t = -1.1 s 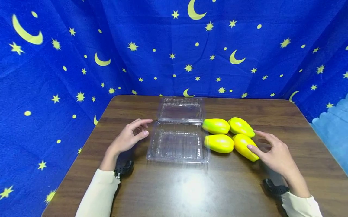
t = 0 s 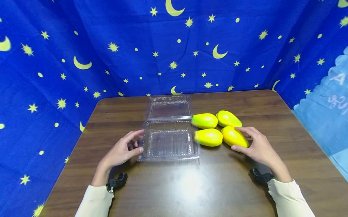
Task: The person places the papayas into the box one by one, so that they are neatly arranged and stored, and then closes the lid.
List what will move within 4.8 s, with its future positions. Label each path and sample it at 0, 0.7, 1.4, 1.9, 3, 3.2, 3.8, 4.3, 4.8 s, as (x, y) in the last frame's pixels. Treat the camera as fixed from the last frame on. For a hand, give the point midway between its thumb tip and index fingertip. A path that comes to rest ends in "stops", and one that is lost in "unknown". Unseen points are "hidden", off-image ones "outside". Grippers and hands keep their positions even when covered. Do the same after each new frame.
yellow papaya: (235, 137) (234, 138) (235, 137) (235, 134) (213, 119) (209, 118) (191, 122) (177, 125) (167, 136)
right hand: (232, 138) (234, 138) (235, 137) (235, 134) (215, 120) (211, 118) (192, 122) (177, 126) (166, 137)

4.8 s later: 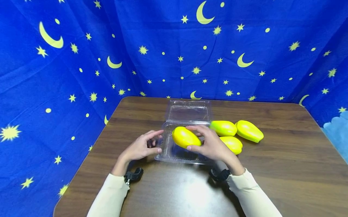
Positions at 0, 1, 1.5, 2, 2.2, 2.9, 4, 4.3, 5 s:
yellow papaya: (186, 138) (177, 148) stops
right hand: (185, 139) (176, 148) (176, 149) (175, 149) (175, 149) (175, 149) (186, 135) (194, 130) (224, 118)

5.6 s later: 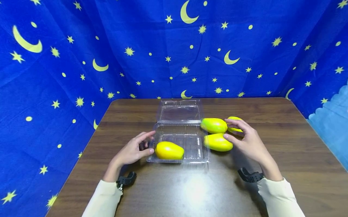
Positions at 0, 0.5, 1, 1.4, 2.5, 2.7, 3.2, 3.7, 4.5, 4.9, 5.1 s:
yellow papaya: (219, 142) (219, 142) (219, 142) (220, 141) (217, 142) (217, 141) (221, 141) (224, 140) (221, 128) (216, 127) (213, 126)
right hand: (224, 128) (226, 132) (222, 135) (221, 137) (220, 140) (221, 140) (226, 139) (229, 138) (228, 128) (222, 127) (220, 126)

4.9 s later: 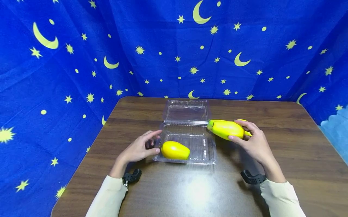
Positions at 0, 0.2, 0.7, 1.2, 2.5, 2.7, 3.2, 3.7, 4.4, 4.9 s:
yellow papaya: (228, 130) (225, 129) (217, 125) (206, 124) (186, 125) (183, 126) (179, 129) (178, 131) (176, 134) (175, 135)
right hand: (231, 129) (229, 128) (219, 124) (209, 123) (190, 124) (187, 125) (182, 128) (181, 129) (179, 132) (178, 133)

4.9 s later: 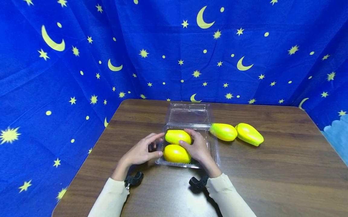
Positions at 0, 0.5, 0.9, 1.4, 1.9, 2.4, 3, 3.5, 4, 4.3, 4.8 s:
right hand: (181, 135) (181, 135) (181, 135) (181, 134) (181, 130) (186, 126) (205, 120) (225, 113) (245, 112) (248, 114) (251, 119)

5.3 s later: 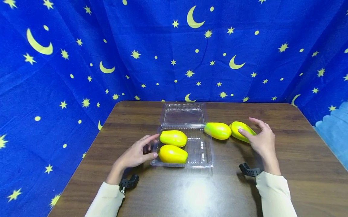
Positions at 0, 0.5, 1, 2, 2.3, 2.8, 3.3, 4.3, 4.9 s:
yellow-green papaya: (243, 132) (243, 131) (243, 131) (242, 129) (242, 130) (242, 130) (243, 127) (235, 121) (232, 119)
right hand: (244, 123) (241, 127) (241, 127) (239, 126) (239, 126) (239, 127) (241, 124) (233, 118) (229, 117)

